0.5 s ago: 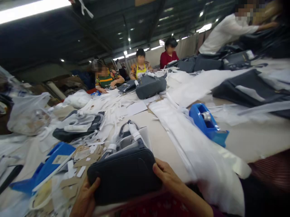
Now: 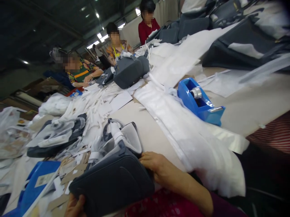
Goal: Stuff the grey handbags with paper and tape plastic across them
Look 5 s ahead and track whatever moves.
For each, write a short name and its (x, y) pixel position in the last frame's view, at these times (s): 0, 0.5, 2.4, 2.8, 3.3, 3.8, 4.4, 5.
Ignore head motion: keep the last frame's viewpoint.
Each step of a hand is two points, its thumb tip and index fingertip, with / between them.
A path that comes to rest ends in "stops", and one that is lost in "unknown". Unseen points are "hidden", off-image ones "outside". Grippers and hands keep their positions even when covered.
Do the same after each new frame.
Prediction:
grey handbag with wrapped handles: (113, 178) (117, 178) (102, 182) (100, 187) (112, 182) (114, 182) (107, 189) (106, 192)
left hand: (90, 191)/(80, 178) (85, 193)/(84, 179) (73, 184)/(79, 186) (67, 192)/(83, 182) (90, 177)/(90, 175) (91, 178)/(89, 176) (86, 186)/(89, 179) (90, 181)/(93, 182)
right hand: (147, 169)/(136, 175) (142, 151)/(139, 153) (119, 163)/(127, 134) (115, 159)/(128, 132) (123, 153)/(132, 140) (125, 153)/(133, 141) (117, 157)/(123, 153) (113, 158)/(103, 151)

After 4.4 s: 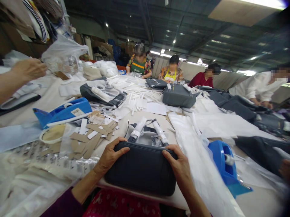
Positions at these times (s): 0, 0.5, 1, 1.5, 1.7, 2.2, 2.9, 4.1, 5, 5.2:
left hand: (129, 148)/(127, 144) (131, 147)/(127, 148) (137, 140)/(133, 134) (137, 131)/(134, 131) (137, 131)/(136, 127) (145, 139)/(150, 136) (145, 139)/(149, 133) (150, 152)/(149, 145) (150, 152)/(149, 146) (150, 147)/(147, 147)
right hand: (164, 150)/(165, 151) (159, 148)/(155, 137) (138, 153)/(137, 147) (140, 150)/(138, 147) (140, 150)/(138, 148) (157, 136)/(165, 130) (161, 136)/(165, 133) (154, 149)/(151, 145) (152, 148)/(152, 147) (152, 148)/(152, 149)

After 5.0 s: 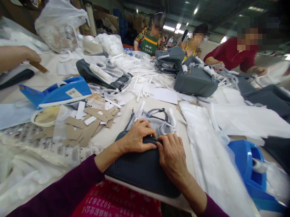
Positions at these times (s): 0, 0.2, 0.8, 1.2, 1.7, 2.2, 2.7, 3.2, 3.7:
grey handbag with wrapped handles: (145, 158) (145, 157) (148, 156) (149, 156) (149, 156) (147, 155) (147, 151) (147, 152) (152, 152)
left hand: (156, 147)/(156, 139) (156, 142)/(153, 141) (156, 137)/(152, 138) (148, 127)/(152, 119) (162, 112)/(169, 108) (154, 113)/(158, 111) (145, 102)/(148, 104) (149, 100)/(150, 100) (159, 117)/(159, 118)
right hand: (159, 143)/(158, 142) (160, 143)/(158, 143) (160, 141)/(157, 142) (151, 146)/(149, 135) stops

